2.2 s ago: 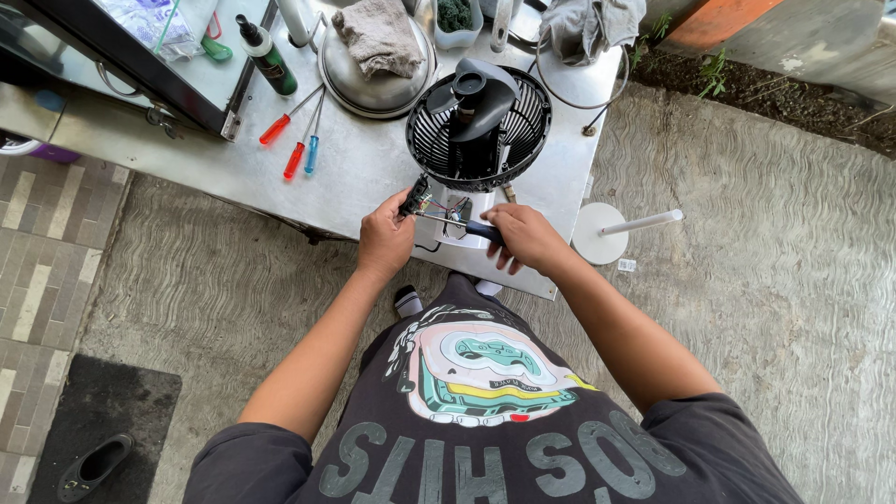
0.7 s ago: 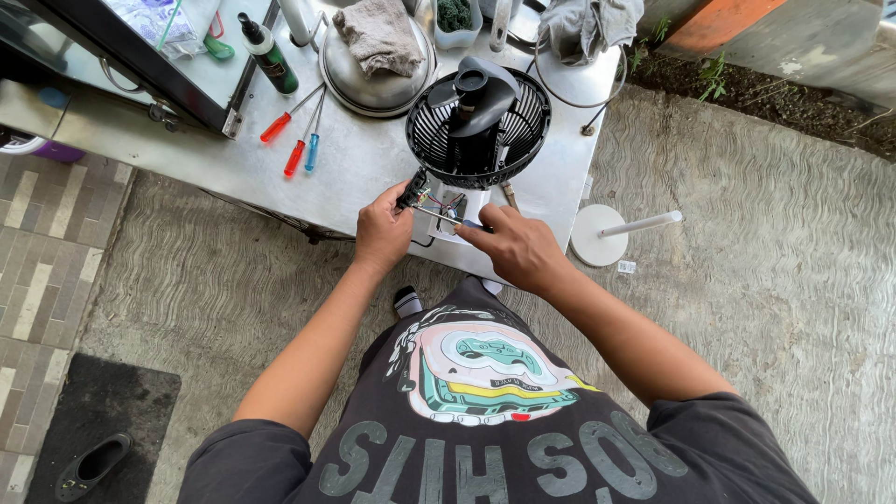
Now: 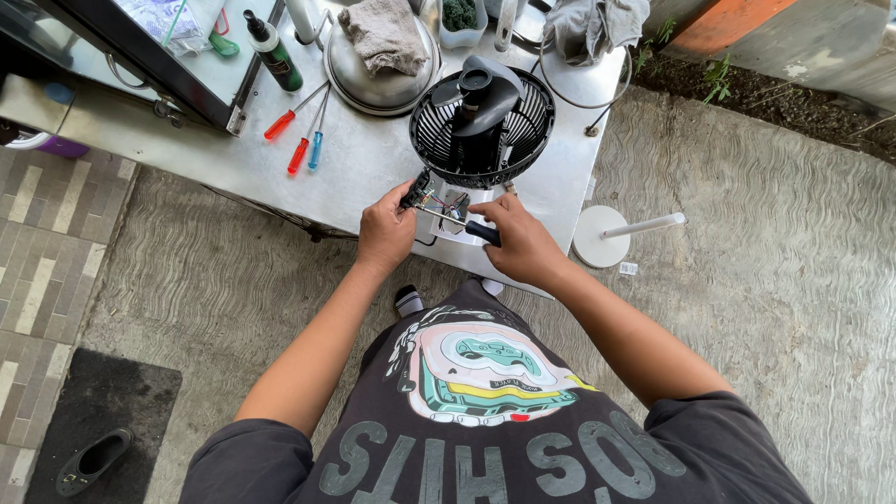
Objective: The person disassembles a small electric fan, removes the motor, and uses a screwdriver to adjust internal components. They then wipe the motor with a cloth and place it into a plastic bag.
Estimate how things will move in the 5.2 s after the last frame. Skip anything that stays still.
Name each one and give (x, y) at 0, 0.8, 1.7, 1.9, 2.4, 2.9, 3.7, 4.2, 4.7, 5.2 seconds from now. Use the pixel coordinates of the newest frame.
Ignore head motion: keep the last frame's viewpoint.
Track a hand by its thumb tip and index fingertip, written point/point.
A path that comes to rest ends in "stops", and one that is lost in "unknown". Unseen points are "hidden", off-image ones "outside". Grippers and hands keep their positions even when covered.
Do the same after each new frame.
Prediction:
small black plastic housing: (416, 189) (417, 188) (410, 187) (414, 189) (416, 191) (418, 195) (418, 199) (396, 203) (418, 227) (418, 227)
large screwdriver with dark blue handle: (470, 227) (467, 230) (510, 191) (561, 190) (545, 198) (608, 209) stops
small circuit board with wires: (424, 197) (425, 197) (422, 193) (421, 194) (425, 195) (428, 198) (431, 202) (430, 215) hidden hidden
left hand: (409, 207)/(412, 179) (409, 211)/(413, 182) (415, 207)/(412, 183) (418, 209)/(414, 187) (419, 210)/(415, 189) (423, 211)/(422, 192) (420, 216)/(421, 197) (390, 219)/(379, 200) (368, 252)/(371, 239) (177, 164)/(175, 161)
right hand: (488, 244)/(470, 208) (483, 233)/(470, 228) (518, 213)/(520, 196) (555, 208)/(561, 200) (535, 200)/(546, 190) (440, 220)/(423, 215) (438, 220)/(434, 214) (454, 237)/(455, 229) (396, 245)/(397, 238) (282, 111)/(284, 108)

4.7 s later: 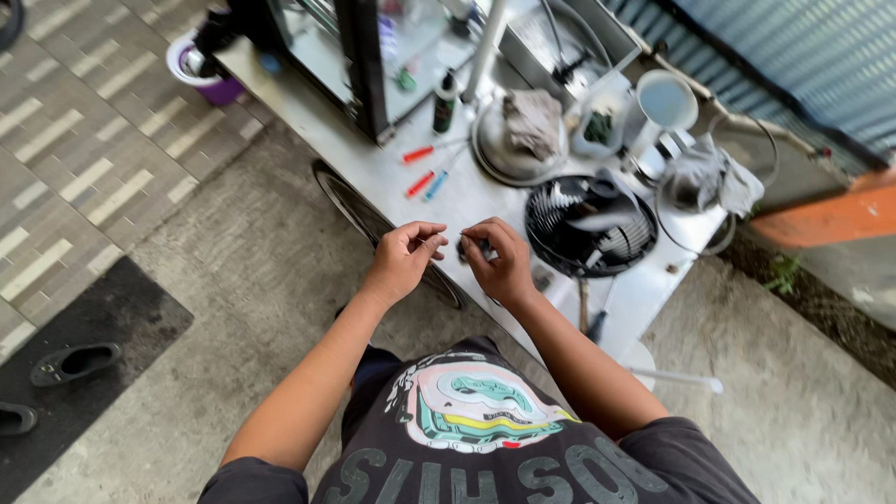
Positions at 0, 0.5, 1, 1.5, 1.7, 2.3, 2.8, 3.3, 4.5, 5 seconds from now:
small black plastic housing: (472, 249) (472, 249) (472, 249) (472, 249) (472, 249) (472, 249) (537, 219) (558, 205) (655, 214) (570, 195)
small wooden-handled brush: (584, 304) (584, 304) (584, 304) (584, 304) (584, 304) (584, 304) (584, 304) (584, 304) (636, 270) (604, 211)
left hand: (438, 239)/(443, 231) (352, 105)/(350, 104) outside outside (422, 41)/(421, 42) (482, 192)/(497, 182) (524, 228)/(531, 206) (545, 220)/(542, 220) (637, 224)/(641, 227) (544, 184)/(563, 187)
right hand: (465, 240)/(468, 234) (433, 103)/(435, 102) outside outside (496, 70)/(502, 63) (496, 249)/(521, 246) (517, 252)/(542, 234) (559, 226)/(566, 208) (649, 274)/(654, 282) (625, 219)/(628, 209)

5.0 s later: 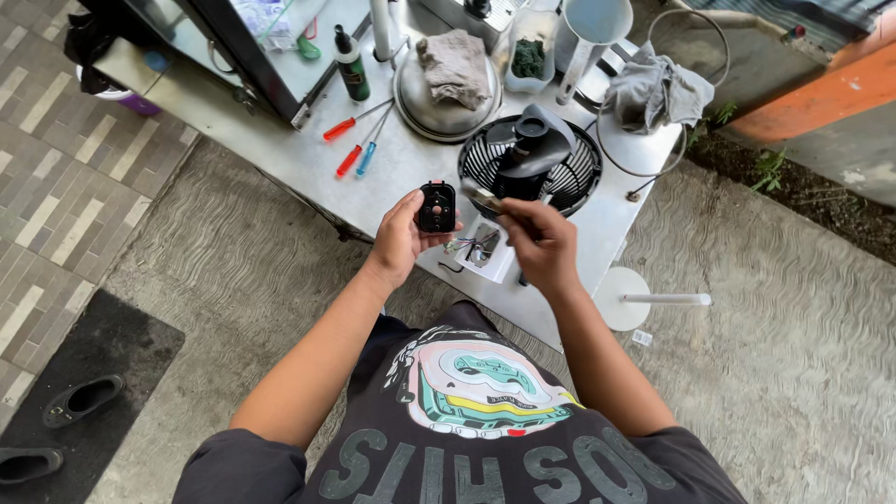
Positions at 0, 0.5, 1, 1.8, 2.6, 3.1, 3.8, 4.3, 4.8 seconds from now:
small black plastic housing: (437, 207) (337, 174) (256, 124) (229, 99) (221, 88) (205, 85) (196, 82) (194, 86) (198, 89)
small wooden-handled brush: (497, 206) (426, 196) (386, 167) (348, 190) (345, 178) (355, 163) (351, 167) (345, 167) (333, 177)
left hand: (416, 194)/(444, 191) (371, 180)/(395, 163) (333, 154)/(364, 149) (321, 147)/(344, 128) (315, 136)/(345, 141) (311, 134)/(342, 137) (312, 134)/(339, 130) (312, 140)/(343, 140) (317, 146)/(347, 146)
right hand: (506, 220)/(507, 208) (423, 195)/(419, 179) (380, 170)/(375, 158) (347, 189)/(339, 183) (348, 184)/(342, 170) (353, 172)/(346, 157) (349, 171)/(344, 159) (354, 181)/(341, 170) (347, 185)/(335, 177)

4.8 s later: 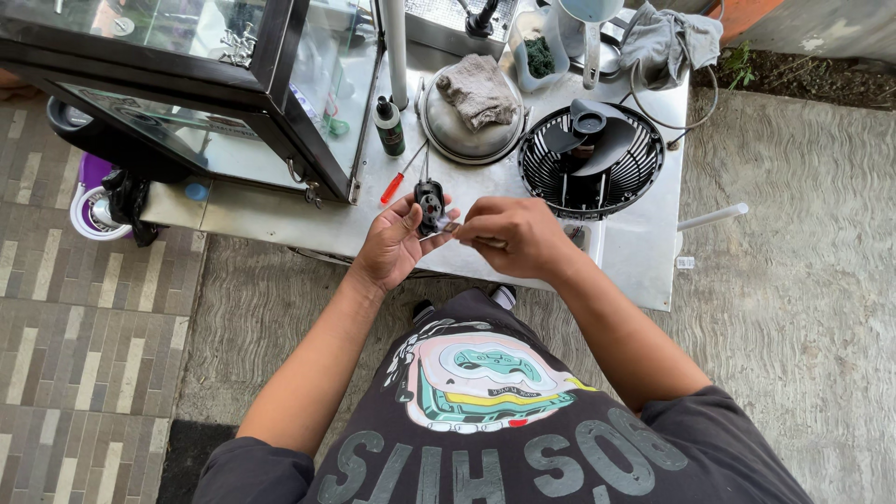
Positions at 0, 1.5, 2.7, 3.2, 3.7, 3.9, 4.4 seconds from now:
small black plastic housing: (430, 206) (433, 208) (438, 211) (442, 210) (448, 219) stops
small wooden-handled brush: (465, 232) (465, 235) (473, 229) (472, 239) (487, 222) (487, 212) (486, 232)
left hand: (415, 206)/(435, 196) (422, 216)/(435, 195) (426, 218)/(435, 200) (430, 215)/(444, 198) (437, 219)/(452, 206) (430, 218)/(450, 208) (438, 218)/(458, 212)
right hand: (472, 235)/(464, 231) (470, 244)/(460, 237) (471, 237)/(463, 230) (473, 251)/(464, 244) (479, 231)/(471, 223) (485, 225)/(476, 213) (477, 237)/(467, 228)

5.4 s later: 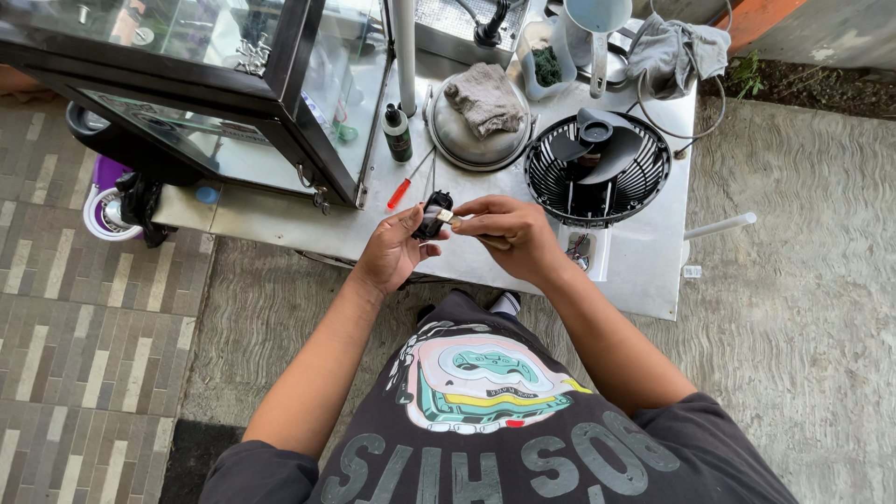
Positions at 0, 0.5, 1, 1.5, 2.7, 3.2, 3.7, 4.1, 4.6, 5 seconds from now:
small wooden-handled brush: (468, 228) (483, 222) (477, 240) (486, 222) (486, 217) (466, 247) (469, 251) (470, 247) (488, 228) (492, 220)
left hand: (414, 208)/(437, 209) (428, 217)/(445, 200) (424, 217)/(443, 200) (429, 218)/(448, 203) (420, 217)/(440, 201) (414, 213)/(434, 193) (407, 208)/(426, 189) (408, 208)/(433, 193) (419, 214)/(440, 198) (422, 218)/(442, 203)
right hand: (469, 236)/(454, 230) (467, 225)/(469, 214) (463, 245)/(460, 236) (468, 229)/(465, 220) (472, 219)/(470, 212) (454, 257)/(448, 248) (465, 255)/(456, 249) (467, 247)/(462, 239) (469, 231)/(469, 223) (472, 221)/(471, 217)

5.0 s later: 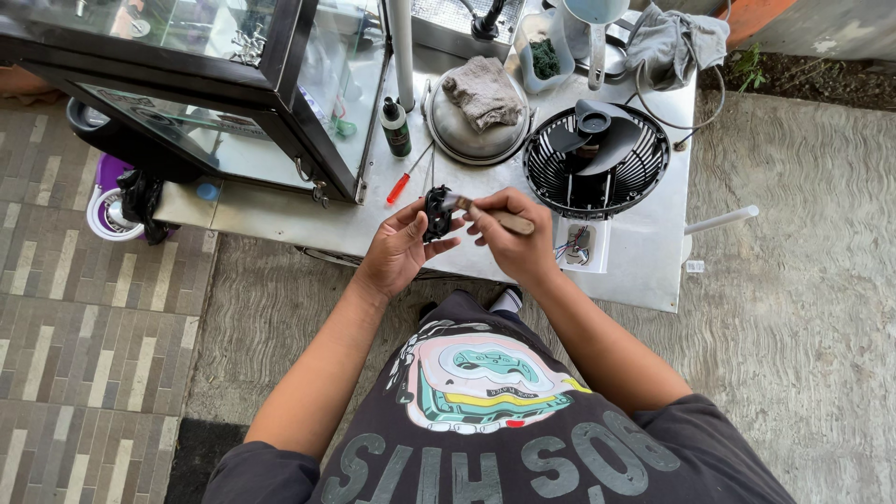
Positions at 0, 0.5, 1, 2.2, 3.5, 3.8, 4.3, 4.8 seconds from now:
small black plastic housing: (438, 213) (428, 206) (423, 206) (427, 207) (506, 221) (510, 219) (500, 215) (492, 200)
small wooden-handled brush: (491, 216) (479, 234) (474, 230) (472, 241) (543, 215) (557, 201) (563, 194) (555, 204)
left hand: (420, 215)/(441, 199) (410, 208)/(431, 191) (404, 208)/(425, 191) (415, 209)/(430, 190) (507, 225)/(497, 196) (510, 228)/(501, 199) (499, 225)/(484, 205) (497, 214)/(482, 197)
right hand: (471, 217)/(470, 213) (468, 239)/(465, 233) (464, 231)/(460, 223) (464, 247)/(459, 238) (538, 223)/(535, 216) (544, 205)/(537, 199) (551, 195)/(545, 190) (550, 211)/(541, 208)

